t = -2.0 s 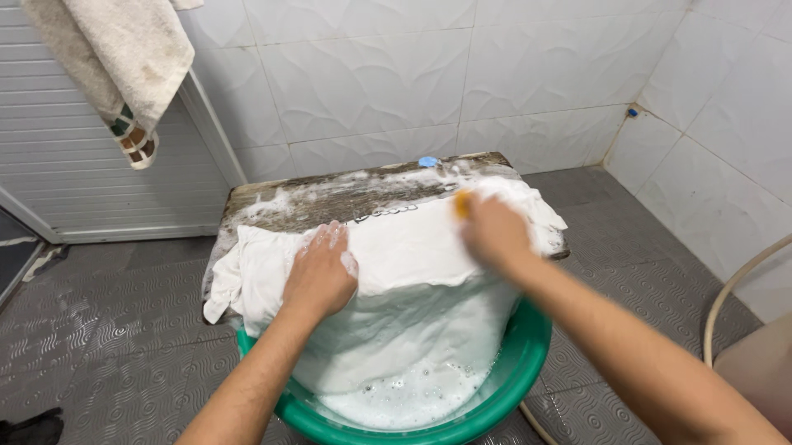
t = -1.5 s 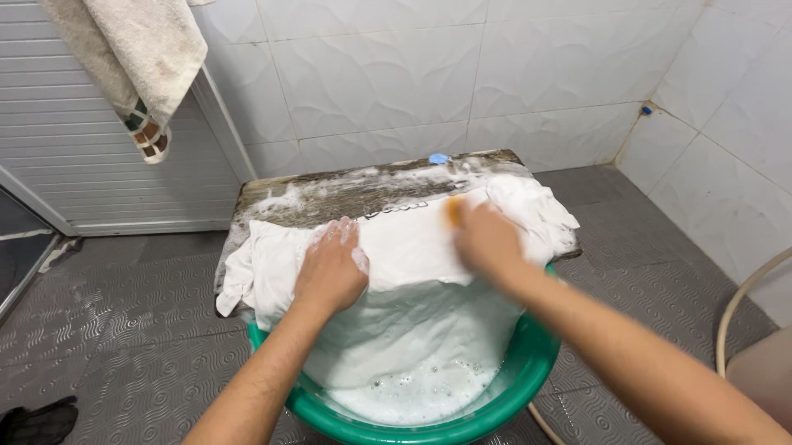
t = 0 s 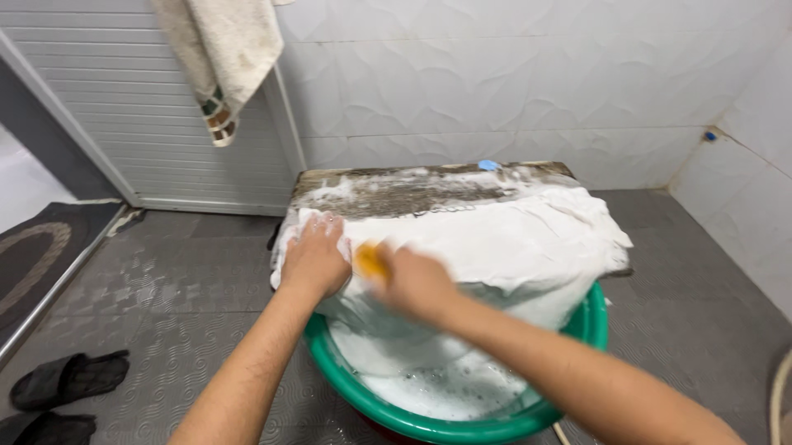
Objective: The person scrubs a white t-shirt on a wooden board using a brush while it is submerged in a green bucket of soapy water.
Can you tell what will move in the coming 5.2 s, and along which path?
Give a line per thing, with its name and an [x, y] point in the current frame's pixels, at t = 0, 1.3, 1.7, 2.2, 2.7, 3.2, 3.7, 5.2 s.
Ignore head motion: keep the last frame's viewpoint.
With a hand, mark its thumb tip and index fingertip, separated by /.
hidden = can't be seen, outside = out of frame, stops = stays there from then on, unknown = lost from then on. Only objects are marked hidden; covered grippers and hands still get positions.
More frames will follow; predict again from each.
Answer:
orange scrub brush: [371, 261] [394, 236] [464, 211] [517, 203] [544, 199] [558, 156] [518, 175] [421, 210]
white t-shirt: [452, 266] [451, 270] [447, 269] [439, 271] [451, 269] [454, 248] [450, 259] [446, 262]
left hand: [347, 242]/[338, 218] [324, 256]/[321, 229] [331, 253]/[322, 224] [383, 228]/[371, 217] [363, 236]/[355, 229] [354, 178]/[347, 168] [308, 195]/[309, 178] [321, 260]/[309, 261]
right hand: [396, 272]/[399, 248] [405, 256]/[407, 235] [463, 234]/[468, 214] [519, 217]/[538, 202] [547, 225]/[547, 189] [557, 190]/[573, 154] [520, 198]/[531, 166] [418, 233]/[431, 208]

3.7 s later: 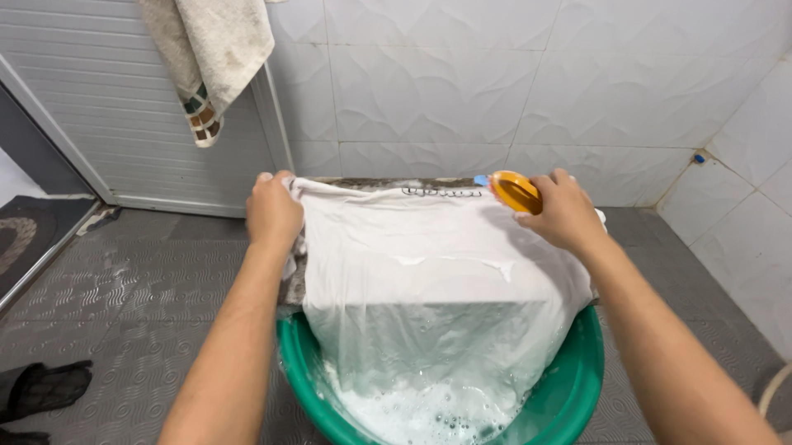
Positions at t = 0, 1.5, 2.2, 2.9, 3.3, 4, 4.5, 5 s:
orange scrub brush: [516, 193] [412, 225] [354, 249] [349, 241] [376, 216] [321, 268] [351, 245] [386, 218]
left hand: [289, 202]/[292, 182] [300, 274]/[286, 273] [275, 277]/[263, 273] [273, 297]/[255, 279] [267, 298]/[249, 280] [273, 304]/[261, 284] [275, 308]/[278, 294] [273, 308]/[278, 291]
right hand: [517, 217]/[530, 184] [407, 250]/[423, 223] [357, 267]/[370, 243] [352, 255]/[366, 235] [364, 236]/[383, 226] [328, 290]/[334, 261] [354, 268]/[363, 242] [374, 242]/[383, 222]

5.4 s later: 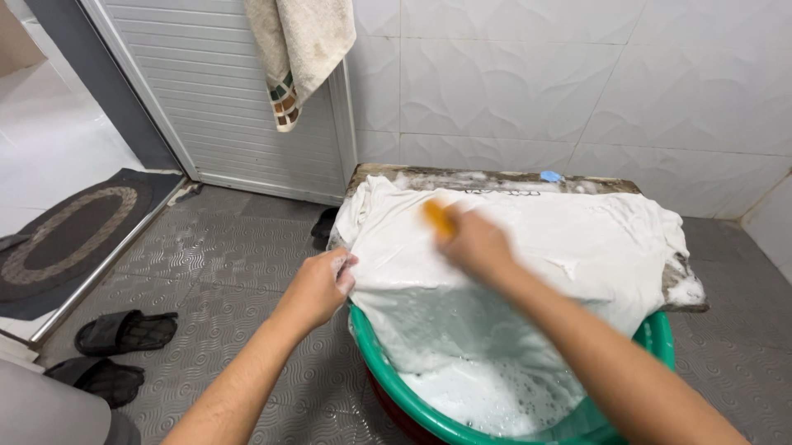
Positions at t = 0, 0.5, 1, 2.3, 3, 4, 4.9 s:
orange scrub brush: [438, 219] [477, 204] [481, 203] [470, 201] [388, 263] [417, 199] [500, 208]
left hand: [351, 273]/[354, 260] [347, 272]/[345, 247] [351, 270]/[344, 233] [359, 261]/[364, 228] [363, 265]/[368, 229] [363, 261]/[343, 228] [394, 263]/[397, 227]
right hand: [437, 236]/[448, 217] [469, 220]/[484, 210] [470, 223]/[484, 207] [467, 222]/[479, 207] [398, 273]/[413, 247] [410, 218]/[422, 197] [483, 241]/[495, 223]

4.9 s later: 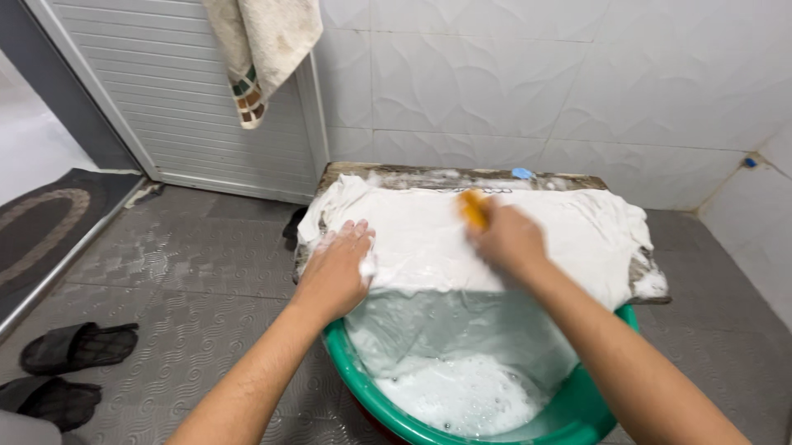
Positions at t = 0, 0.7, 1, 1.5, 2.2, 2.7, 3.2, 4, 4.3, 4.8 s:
orange scrub brush: [474, 210] [421, 273] [484, 229] [450, 245] [488, 213] [510, 202] [505, 204] [374, 258] [418, 228] [369, 256]
left hand: [367, 270]/[370, 232] [377, 270]/[376, 234] [377, 264]/[376, 233] [377, 270]/[376, 233] [376, 272]/[374, 234] [368, 267]/[359, 231] [330, 262]/[325, 247] [335, 256]/[319, 242] [322, 255]/[311, 247] [308, 266]/[308, 255]
right hand: [457, 245]/[469, 226] [431, 293]/[447, 269] [480, 251]/[498, 231] [447, 267]/[465, 247] [482, 232]/[499, 217] [499, 220]/[517, 212] [488, 224]/[507, 214] [384, 278]/[394, 252] [417, 246]/[435, 237] [376, 272]/[382, 246]

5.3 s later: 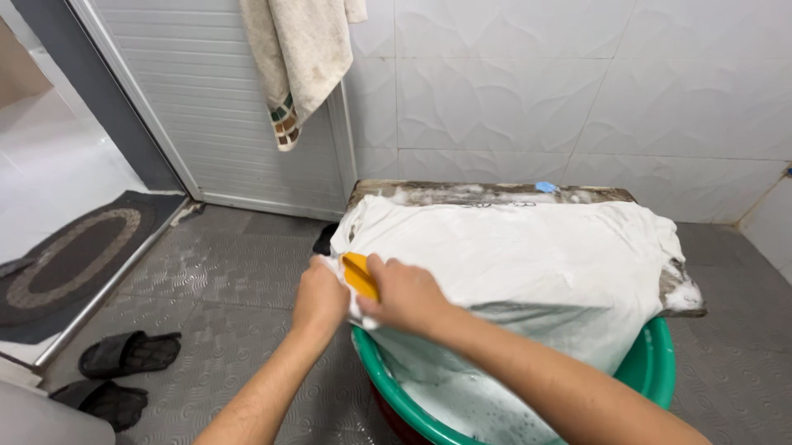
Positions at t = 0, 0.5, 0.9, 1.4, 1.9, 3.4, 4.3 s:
orange scrub brush: [360, 276] [378, 236] [380, 248] [453, 215] [473, 213] [424, 208] [447, 229]
left hand: [333, 274]/[324, 266] [324, 273]/[316, 268] [322, 274]/[313, 270] [366, 270]/[352, 262] [359, 263]/[353, 251] [333, 278]/[328, 266] [331, 282]/[327, 270]
right hand: [369, 295]/[379, 265] [383, 257]/[390, 234] [383, 273]/[391, 243] [449, 234]/[464, 218] [469, 230]/[489, 215] [418, 224]/[422, 222] [436, 236]/[450, 239]

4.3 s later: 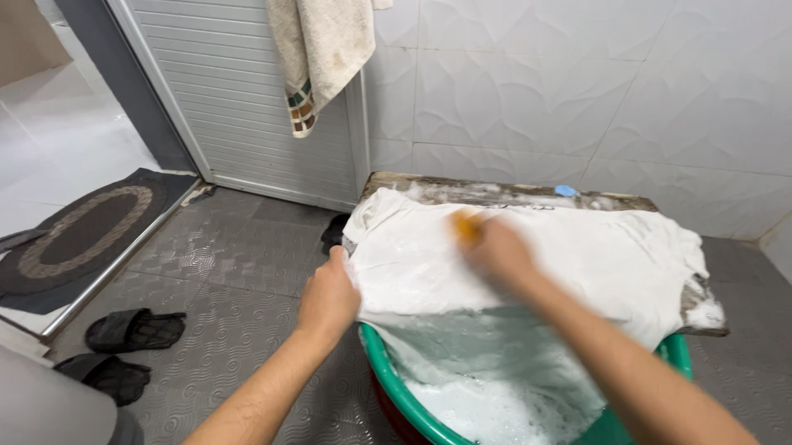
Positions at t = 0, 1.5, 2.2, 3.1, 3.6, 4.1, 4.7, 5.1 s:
orange scrub brush: [465, 229] [472, 258] [519, 212] [465, 228] [481, 224] [503, 213] [544, 204] [566, 205]
left hand: [343, 276]/[339, 263] [435, 262]/[431, 233] [435, 261]/[423, 232] [435, 265]/[422, 237] [432, 258]/[424, 240] [433, 257]/[425, 233] stops
right hand: [454, 235]/[467, 240] [471, 272]/[486, 257] [518, 230]/[521, 222] [468, 247]/[479, 235] [483, 242]/[488, 232] [496, 226]/[503, 225] [534, 216]/[550, 208] [543, 224]/[553, 216]

